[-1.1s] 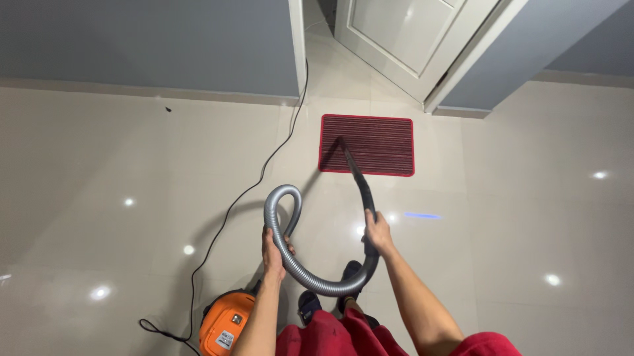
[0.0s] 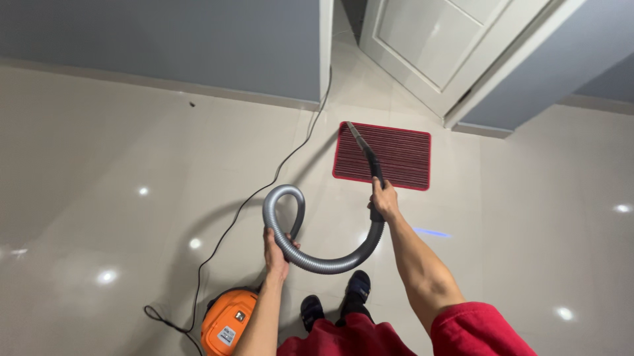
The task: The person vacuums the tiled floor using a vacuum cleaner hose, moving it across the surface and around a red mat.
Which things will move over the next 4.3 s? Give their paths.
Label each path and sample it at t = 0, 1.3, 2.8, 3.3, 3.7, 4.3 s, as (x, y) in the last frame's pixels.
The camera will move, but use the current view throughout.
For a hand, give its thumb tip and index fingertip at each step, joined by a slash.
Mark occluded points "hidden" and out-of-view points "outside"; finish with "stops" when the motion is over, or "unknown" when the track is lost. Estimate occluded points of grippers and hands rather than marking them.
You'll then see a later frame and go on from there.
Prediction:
grey vacuum hose with black nozzle: (319, 266) (343, 312) (356, 328) (344, 328) (359, 319) (364, 334)
left hand: (269, 228)/(278, 226) (290, 239)/(299, 238) (311, 253)/(316, 258) (300, 257)/(310, 265) (315, 259)/(329, 269) (323, 261)/(334, 267)
right hand: (375, 178)/(377, 183) (384, 241)/(383, 247) (409, 269)/(416, 267) (381, 263)/(387, 257) (421, 265)/(427, 265) (412, 281)/(416, 276)

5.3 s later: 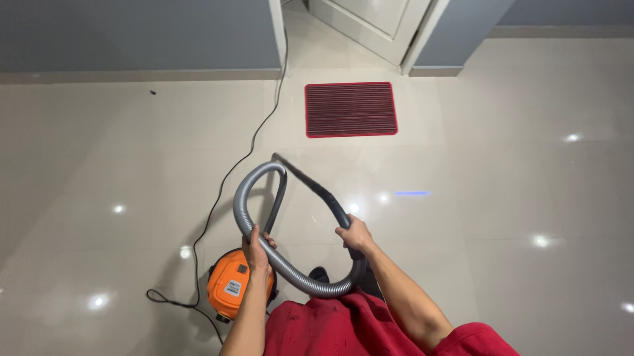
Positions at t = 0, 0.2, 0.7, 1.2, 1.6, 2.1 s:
grey vacuum hose with black nozzle: (307, 286) (293, 275) (283, 274) (275, 255) (272, 237) (276, 223)
left hand: (255, 226)/(256, 229) (234, 233)/(236, 235) (218, 239)/(222, 242) (211, 222)/(216, 226) (213, 204)/(219, 209) (217, 203)/(228, 204)
right hand: (338, 230)/(343, 224) (332, 216)/(341, 207) (311, 209)/(315, 202) (303, 193)/(309, 187) (300, 173)/(309, 164) (294, 150)/(300, 143)

